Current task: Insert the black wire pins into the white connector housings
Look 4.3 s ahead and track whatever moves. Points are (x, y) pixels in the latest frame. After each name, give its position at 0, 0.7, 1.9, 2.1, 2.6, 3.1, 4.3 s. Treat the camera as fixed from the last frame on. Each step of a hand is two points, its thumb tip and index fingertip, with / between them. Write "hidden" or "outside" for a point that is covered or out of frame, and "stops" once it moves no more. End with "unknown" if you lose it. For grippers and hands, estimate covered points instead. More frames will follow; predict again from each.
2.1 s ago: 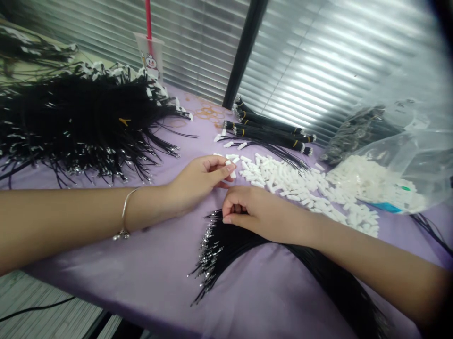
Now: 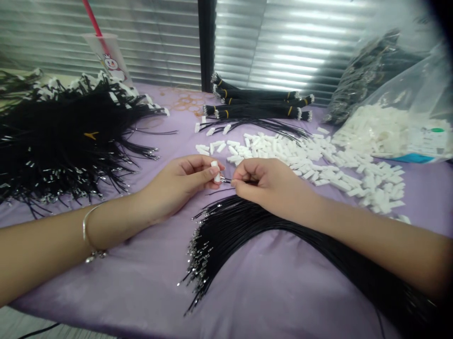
thin black wires with pins: hidden hidden hidden hidden hidden (222, 201) (232, 170)
right hand: (237, 186)/(239, 191) (236, 186)/(238, 193) (239, 182)/(239, 187) (240, 185)/(235, 190) (235, 185)/(233, 187) (222, 205)/(221, 206) (237, 175)/(240, 182)

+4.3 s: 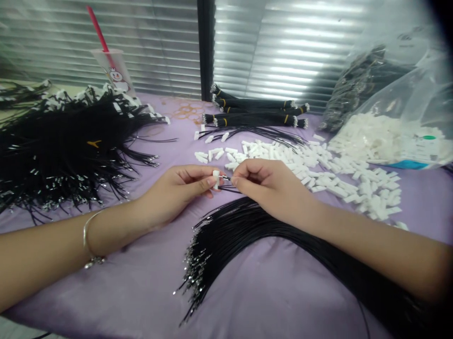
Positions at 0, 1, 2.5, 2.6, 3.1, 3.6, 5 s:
white connector housing: (216, 180) (217, 183) (218, 188) (218, 189) (221, 193) (218, 186) (395, 48)
thin black wires with pins: (229, 188) (230, 192) (229, 198) (230, 198) (228, 201) (232, 194) (320, 183)
thin black wires with pins: (229, 178) (230, 179) (226, 184) (227, 185) (227, 186) (234, 181) (324, 168)
left hand: (221, 181)/(227, 179) (222, 184)/(227, 185) (224, 190)/(228, 192) (225, 191)/(228, 192) (227, 197)/(233, 195) (225, 187)/(225, 191) (236, 287)/(253, 221)
right hand: (234, 182)/(237, 189) (237, 185)/(241, 190) (233, 188)/(234, 195) (232, 188)/(233, 195) (230, 190)/(232, 198) (241, 188)/(238, 185) (345, 101)/(301, 143)

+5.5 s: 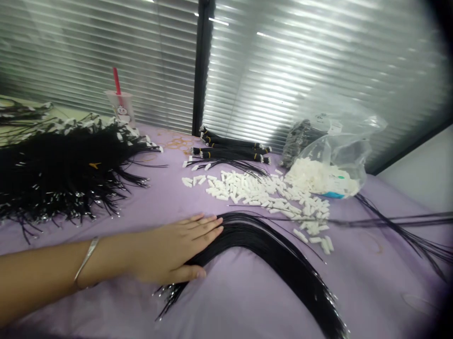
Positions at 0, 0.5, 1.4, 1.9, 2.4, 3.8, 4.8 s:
loose bundle of black wires with metal pins: (255, 233) (255, 233) (255, 233) (255, 233) (255, 233) (255, 233) (262, 220)
left hand: (208, 277)/(226, 232) (205, 279)/(225, 231) (188, 270)/(212, 226) (198, 225)/(209, 207) (200, 251)/(217, 232) outside outside

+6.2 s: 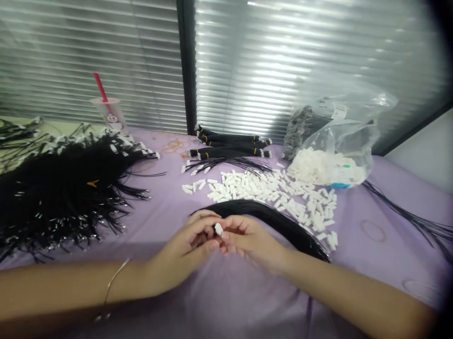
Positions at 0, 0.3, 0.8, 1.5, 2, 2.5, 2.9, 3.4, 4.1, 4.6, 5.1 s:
white connector housing: (219, 229) (216, 232) (195, 198) (197, 200) (197, 199) (198, 201) (198, 201) stops
left hand: (214, 234)/(221, 221) (215, 230)/(223, 234) (198, 196)/(202, 196) (199, 197)/(205, 194) (199, 197)/(203, 196) (200, 199)/(204, 198) (201, 199)/(203, 199) (201, 199)/(204, 199) (203, 202)/(205, 201) stops
right hand: (220, 235)/(218, 233) (220, 244)/(224, 233) (224, 236)/(220, 238) (210, 220)/(211, 226) (212, 211)/(213, 216) (213, 206)/(213, 212) (211, 207)/(216, 213) (213, 205)/(214, 211) (213, 209)/(219, 216) stops

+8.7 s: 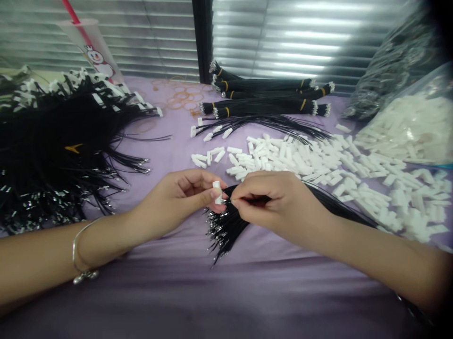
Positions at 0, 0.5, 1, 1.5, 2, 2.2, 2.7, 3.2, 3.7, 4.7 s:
right hand: (241, 205)/(242, 214) (238, 204)/(239, 212) (239, 201)/(242, 210) (237, 201)/(234, 211) (234, 199)/(236, 209) stops

